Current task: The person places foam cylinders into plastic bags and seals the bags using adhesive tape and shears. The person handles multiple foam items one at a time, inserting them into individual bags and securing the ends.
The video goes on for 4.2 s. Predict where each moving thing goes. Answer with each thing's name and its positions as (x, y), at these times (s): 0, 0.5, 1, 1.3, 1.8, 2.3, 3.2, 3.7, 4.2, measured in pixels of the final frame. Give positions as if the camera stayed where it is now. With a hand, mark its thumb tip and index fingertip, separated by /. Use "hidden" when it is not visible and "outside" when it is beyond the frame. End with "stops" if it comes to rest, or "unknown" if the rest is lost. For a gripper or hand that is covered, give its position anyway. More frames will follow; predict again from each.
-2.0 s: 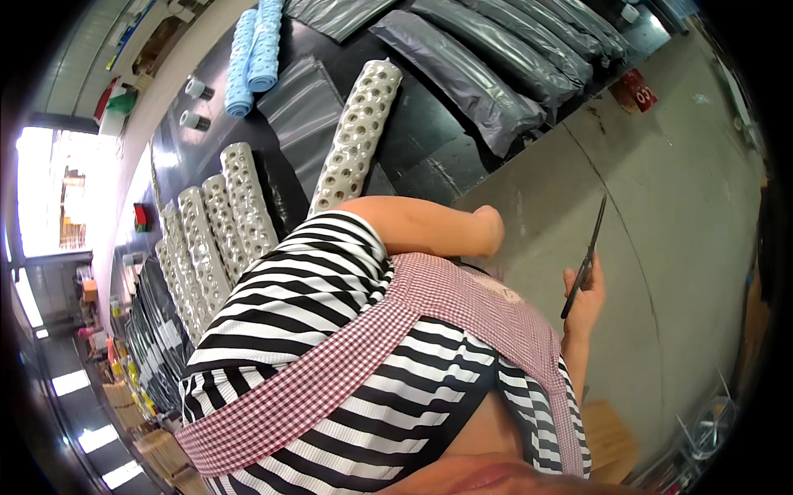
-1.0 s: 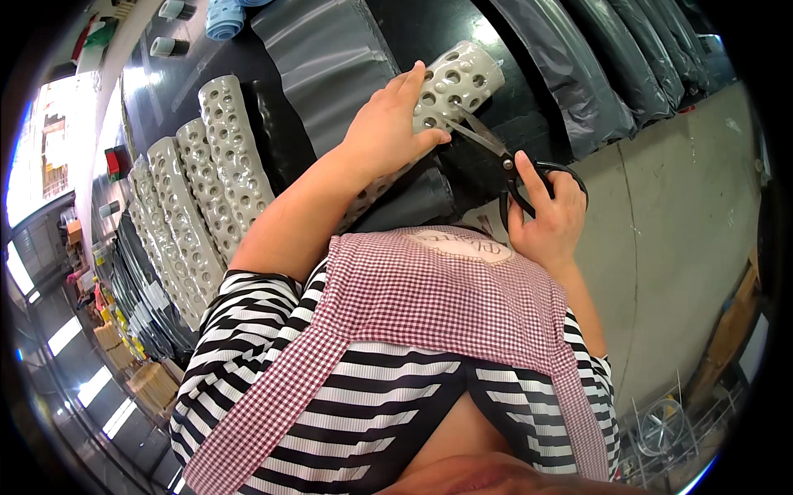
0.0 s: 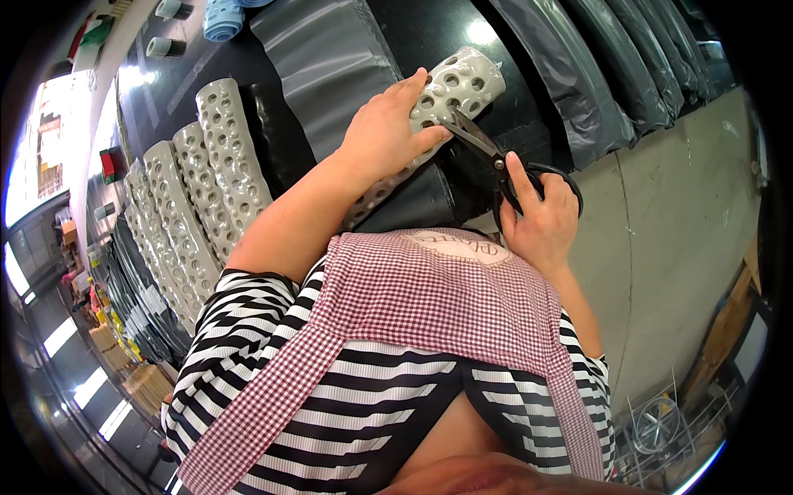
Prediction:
black-handled scissors: (499, 165) (512, 157) (498, 163) (521, 156) (533, 125) (521, 130) stops
left hand: (440, 132)/(420, 72) (443, 131)/(419, 70) (442, 132)/(420, 69) (438, 128)/(436, 88) (437, 114)/(433, 110) (436, 104)/(430, 98) (433, 101)/(431, 95) (433, 101)/(431, 96) (424, 109)/(430, 101)
right hand: (511, 199)/(509, 156) (514, 193)/(524, 150) (507, 198)/(511, 156) (511, 194)/(534, 152) (510, 174)/(546, 140) (515, 177)/(539, 138) (456, 126)/(450, 122) (457, 125)/(449, 120) (461, 122)/(452, 113)

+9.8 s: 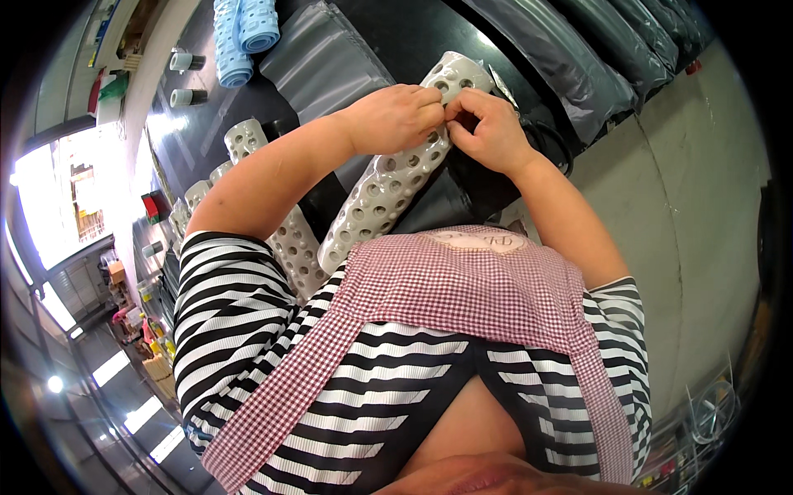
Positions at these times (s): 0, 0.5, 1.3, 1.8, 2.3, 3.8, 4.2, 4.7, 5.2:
grey perforated roll in clear wrap: (399, 167) (396, 166) (409, 172) (411, 169) (409, 167) (421, 141) (389, 153) (389, 135) (391, 123)
grey perforated roll in clear wrap: (180, 223) (180, 223) (180, 223) (180, 223) (180, 223) (180, 223) (180, 223) (180, 223) (207, 333)
left hand: (427, 129)/(429, 120) (416, 136)/(425, 126) (424, 153)/(433, 137) (423, 156)/(433, 138) (426, 153)/(434, 137) (413, 183)/(386, 111) (410, 162)/(363, 106) (386, 111)/(340, 117) (219, 295)/(209, 281)
right hand: (455, 122)/(454, 114) (448, 122)/(446, 112) (449, 122)/(459, 116) (456, 119)/(458, 114) (451, 117)/(456, 112) (539, 152)/(539, 162) (575, 121)/(575, 129) (436, 145)/(416, 110) (349, 207)/(330, 178)

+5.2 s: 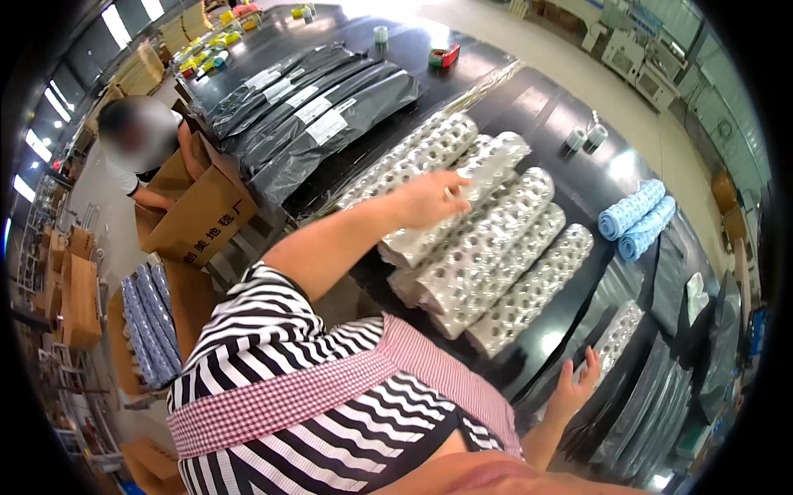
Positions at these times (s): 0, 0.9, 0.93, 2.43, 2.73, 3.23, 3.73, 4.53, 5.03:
red tape dispenser: (444, 54) (444, 54) (444, 54) (442, 81) (440, 173) outside outside outside (543, 480)
grey perforated roll in clear wrap: (456, 200) (446, 174) stops
bunch of labelled grey parcels: (316, 118) (304, 96) (302, 93) (268, 75) stops
left hand: (470, 209)/(471, 185) (354, 125)/(365, 109) (353, 123)/(363, 107) (432, 103)/(425, 90) (401, 186)/(404, 164) (426, 485)/(447, 476) outside outside (568, 457)/(576, 444)
right hand: (569, 362)/(590, 347) (417, 189)/(428, 165) (422, 189)/(432, 165) (405, 169)/(435, 151) (393, 187)/(472, 181) (430, 468)/(476, 489) outside (538, 486)/outside (519, 477)/(562, 486)

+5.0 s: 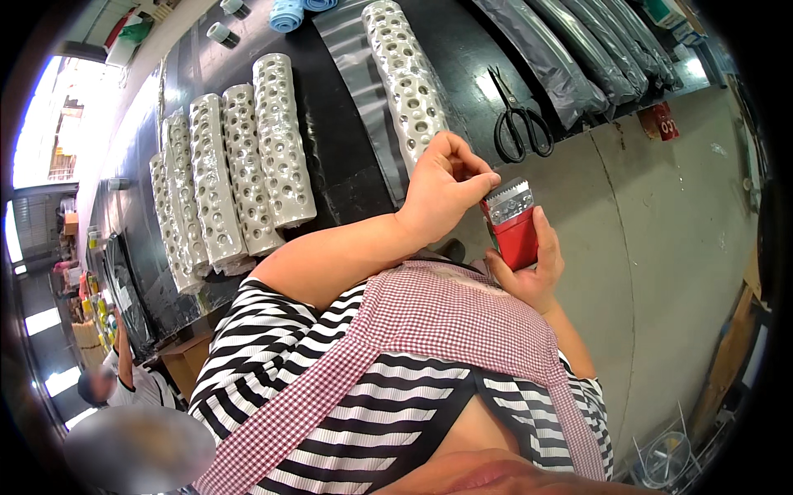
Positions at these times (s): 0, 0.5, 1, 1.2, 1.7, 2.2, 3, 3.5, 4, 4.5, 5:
red tape dispenser: (512, 225) (478, 192) (441, 65) (456, 65) outside outside outside stops
left hand: (492, 177)/(476, 158) (454, 145)/(442, 124) (419, 20)/(411, 11) outside (407, 119)/(416, 102) (263, 57)/(256, 45) (391, 8)/outside (405, 22)/(401, 6) (401, 28)/(403, 3) (406, 29)/(417, 18) (429, 115)/(448, 95)
right hand: (492, 249)/(539, 207) (476, 232)/(491, 174) (449, 103)/(451, 51) (461, 97)/(464, 48) outside outside (414, 52)/(420, 53) (408, 42)/(413, 47) (405, 45)/(411, 51) (419, 118)/(456, 90) (401, 150)/(450, 105)

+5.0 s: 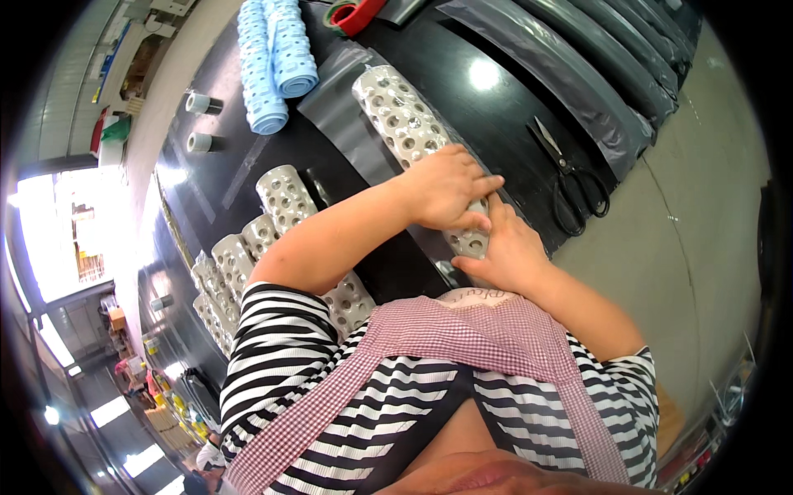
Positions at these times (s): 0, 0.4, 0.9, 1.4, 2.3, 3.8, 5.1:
grey perforated roll in clear wrap: (431, 161) (440, 177) (440, 170) (434, 167) (426, 158) (574, 310) (506, 283)
black-handled scissors: (564, 167) (564, 167) (563, 167) (542, 142) hidden hidden hidden
grey plastic mailing bag: (369, 151) (369, 151) (369, 151) (369, 151) (369, 151) (464, 233) (382, 136)
left hand: (484, 221)/(493, 180) (405, 99)/(413, 81) (473, 175)/(399, 129) (466, 180)/(400, 140) (470, 188)/(409, 150) (487, 264)/(487, 256) (400, 178)/(394, 175)
right hand: (462, 261)/(497, 188) (465, 259)/(495, 185) (554, 190)/(570, 158) (567, 149)/(537, 140) outside (588, 369)/(605, 289) (510, 309)/(525, 242)

